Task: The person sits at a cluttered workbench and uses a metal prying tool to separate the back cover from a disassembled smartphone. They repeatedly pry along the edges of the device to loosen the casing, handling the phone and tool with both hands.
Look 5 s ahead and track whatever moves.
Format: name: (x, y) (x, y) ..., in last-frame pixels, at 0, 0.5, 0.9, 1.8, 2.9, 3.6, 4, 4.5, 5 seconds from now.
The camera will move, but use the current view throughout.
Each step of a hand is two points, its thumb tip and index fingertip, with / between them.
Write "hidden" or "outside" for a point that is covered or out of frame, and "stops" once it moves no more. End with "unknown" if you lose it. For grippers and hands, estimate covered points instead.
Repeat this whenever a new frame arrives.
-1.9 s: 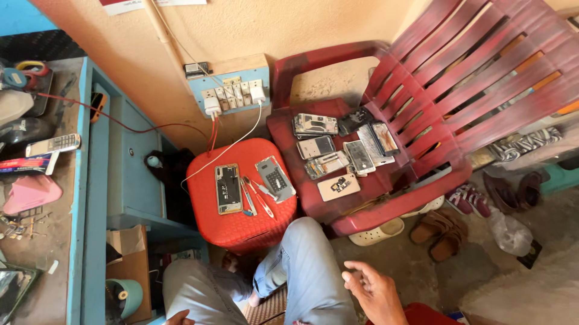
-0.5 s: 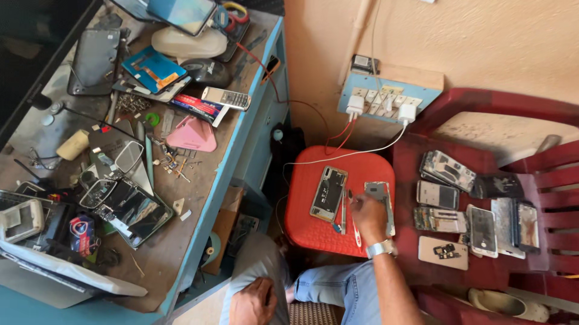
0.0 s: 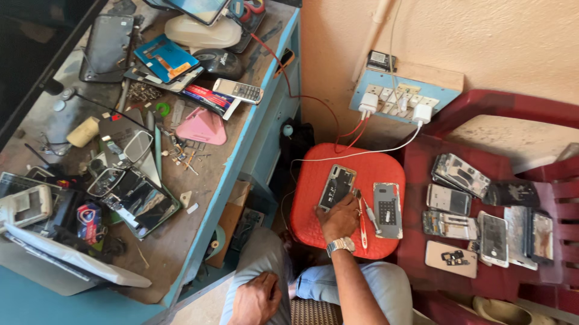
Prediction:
white foam sleeve: (77, 259) (77, 259) (77, 259) (77, 259) (355, 226) (373, 212) (358, 198) (352, 186) (352, 186)
phone display with orange flex cable: hidden hidden hidden (64, 282) (339, 217) (307, 200) (318, 200) (315, 194) (315, 194)
opened phone with black battery: (336, 189) (352, 180) (353, 190) (348, 195) hidden (337, 206) stops
thin-framed eyeglasses: (121, 164) (121, 164) (121, 164) (121, 164) (121, 164) (121, 164) (121, 164) (121, 164) (137, 158)
left hand: (277, 287)/(275, 280) (291, 286)/(286, 281) (325, 227)/(319, 224) (342, 223)/(340, 206) (326, 220)/(328, 218) (298, 200)/(294, 194) (310, 199)/(306, 194) (309, 198)/(308, 192) (304, 204)/(303, 198)
right hand: (315, 207)/(354, 191) (349, 190)/(351, 185) (356, 201)/(354, 198) (133, 307)/(143, 263) (345, 238)/(344, 232) (376, 234)/(371, 227) (359, 215)/(367, 208) (208, 147)/(204, 141) (149, 122)/(172, 113)

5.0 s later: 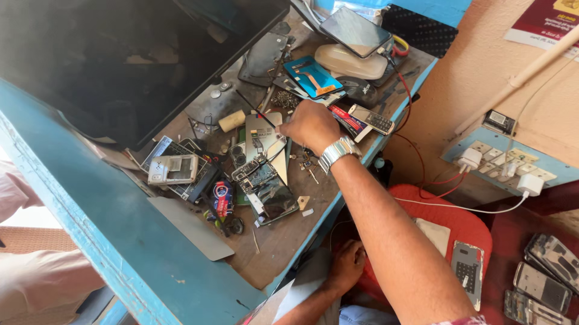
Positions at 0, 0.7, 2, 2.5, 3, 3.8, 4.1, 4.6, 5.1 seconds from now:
white foam sleeve: (434, 237) (434, 237) (434, 237) (434, 237) (418, 267) (405, 294) (410, 301) (427, 312) outside
thin-framed eyeglasses: (262, 159) (301, 147) hidden hidden hidden hidden hidden hidden hidden
left hand: (362, 253)/(363, 246) (350, 252)/(351, 246) unknown
right hand: (278, 131)/(297, 130) (349, 116)/(353, 122) outside outside (389, 287)/(434, 284) outside/(414, 317) outside/(418, 314) outside/(458, 322) outside

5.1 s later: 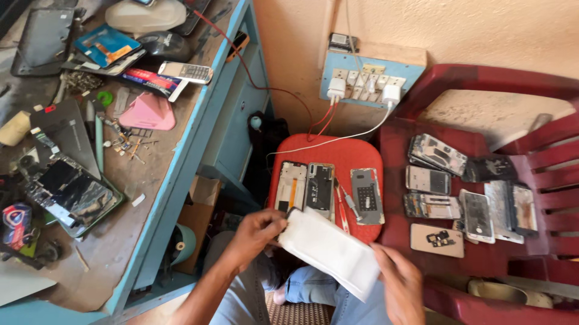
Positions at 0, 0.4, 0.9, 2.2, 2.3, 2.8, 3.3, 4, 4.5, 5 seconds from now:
white foam sleeve: (331, 253) (396, 234) (375, 172) (157, 25) stops
white phone mid-frame: hidden (290, 216) (297, 216) (294, 206) (296, 206) (352, 187) (316, 186) (327, 178) (304, 186) (306, 202)
left hand: (281, 221)/(286, 225) (248, 206)/(257, 208) (259, 198)/(267, 198) (274, 193)/(279, 194) (272, 191)/(276, 190) (291, 182)/(285, 165) (307, 180)/(311, 169) (304, 175)/(304, 162) (297, 184)/(299, 172) (291, 203)/(298, 187)
right hand: (380, 255)/(373, 248) (429, 264)/(432, 249) (405, 212)/(408, 193) (246, 95)/(252, 75) (284, 135)/(288, 115) (365, 198)/(361, 187) (323, 222)/(330, 206) (359, 198)/(364, 195) (305, 183)/(308, 171) (328, 216)/(329, 207)

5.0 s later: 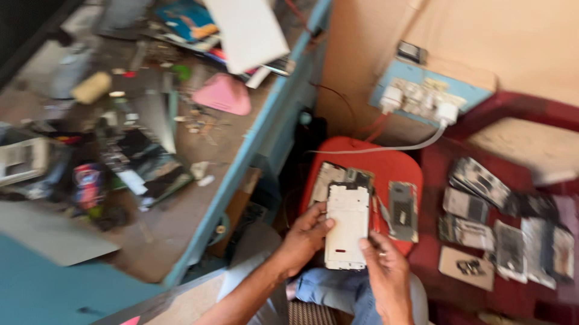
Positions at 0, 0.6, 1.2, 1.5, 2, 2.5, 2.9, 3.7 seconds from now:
phone display with orange flex cable: (324, 183) (324, 183) (324, 183) (324, 183) (324, 183) (324, 183) (330, 195) (330, 193)
white phone mid-frame: (347, 226) (356, 231) (360, 237) (387, 228) (355, 205) (361, 208) stops
left hand: (330, 222)/(337, 207) (339, 226)/(347, 215) (353, 245)/(350, 216) (316, 227)/(317, 215) (303, 231)/(305, 226) (312, 205)/(303, 202) (317, 202)/(312, 202) (321, 202)/(317, 197)
right hand: (363, 243)/(364, 232) (361, 251)/(357, 243) (363, 250)/(351, 241) (391, 247)/(389, 241) (359, 218)/(366, 215) (368, 227)/(376, 222) (352, 248)/(357, 238) (364, 256)/(370, 245)

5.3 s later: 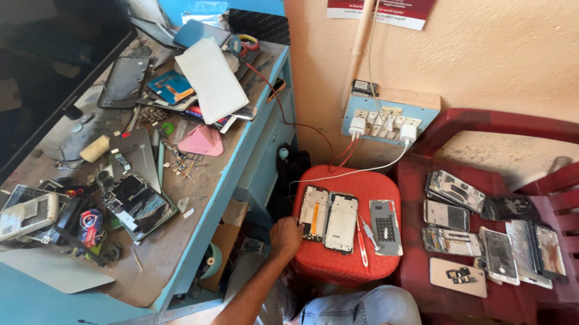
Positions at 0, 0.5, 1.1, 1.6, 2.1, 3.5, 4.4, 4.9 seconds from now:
phone display with orange flex cable: (314, 214) (314, 214) (314, 214) (314, 214) (314, 214) (305, 212) (325, 246) (326, 249)
left hand: (303, 224)/(297, 221) (301, 231)/(297, 228) (297, 230)/(292, 231) (295, 228)/(292, 227) (324, 236)/(325, 226) (293, 221)/(289, 221) (310, 279)/(305, 270) (311, 283)/(305, 272)

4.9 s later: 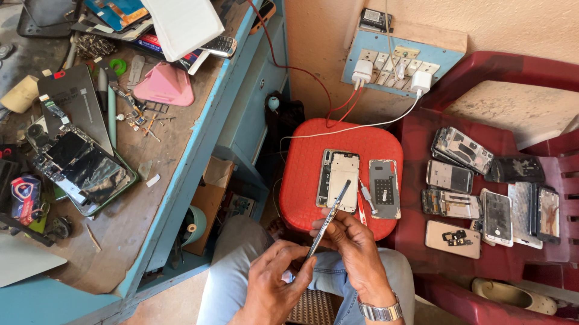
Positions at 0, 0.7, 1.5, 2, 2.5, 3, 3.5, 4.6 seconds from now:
phone display with orange flex cable: (328, 219) (330, 220) (307, 230) (290, 209) (291, 205) (290, 205) (289, 205) (289, 195)
metal prying tool with blue end: hidden hidden hidden hidden hidden (344, 214) (344, 216) (355, 193)
left hand: (314, 262)/(307, 251) (315, 262)/(308, 252) (286, 239)/(285, 230) (273, 218)/(274, 212) (278, 215)/(276, 210) (278, 215)/(276, 210) (277, 214)/(273, 208) (278, 206)/(278, 201)
right hand: (330, 224)/(322, 212) (330, 224)/(322, 212) (323, 240)/(316, 231) (362, 215)/(366, 212) (340, 215)/(354, 211) (346, 215)/(352, 215) (343, 220)/(348, 225) (357, 197)/(359, 204)

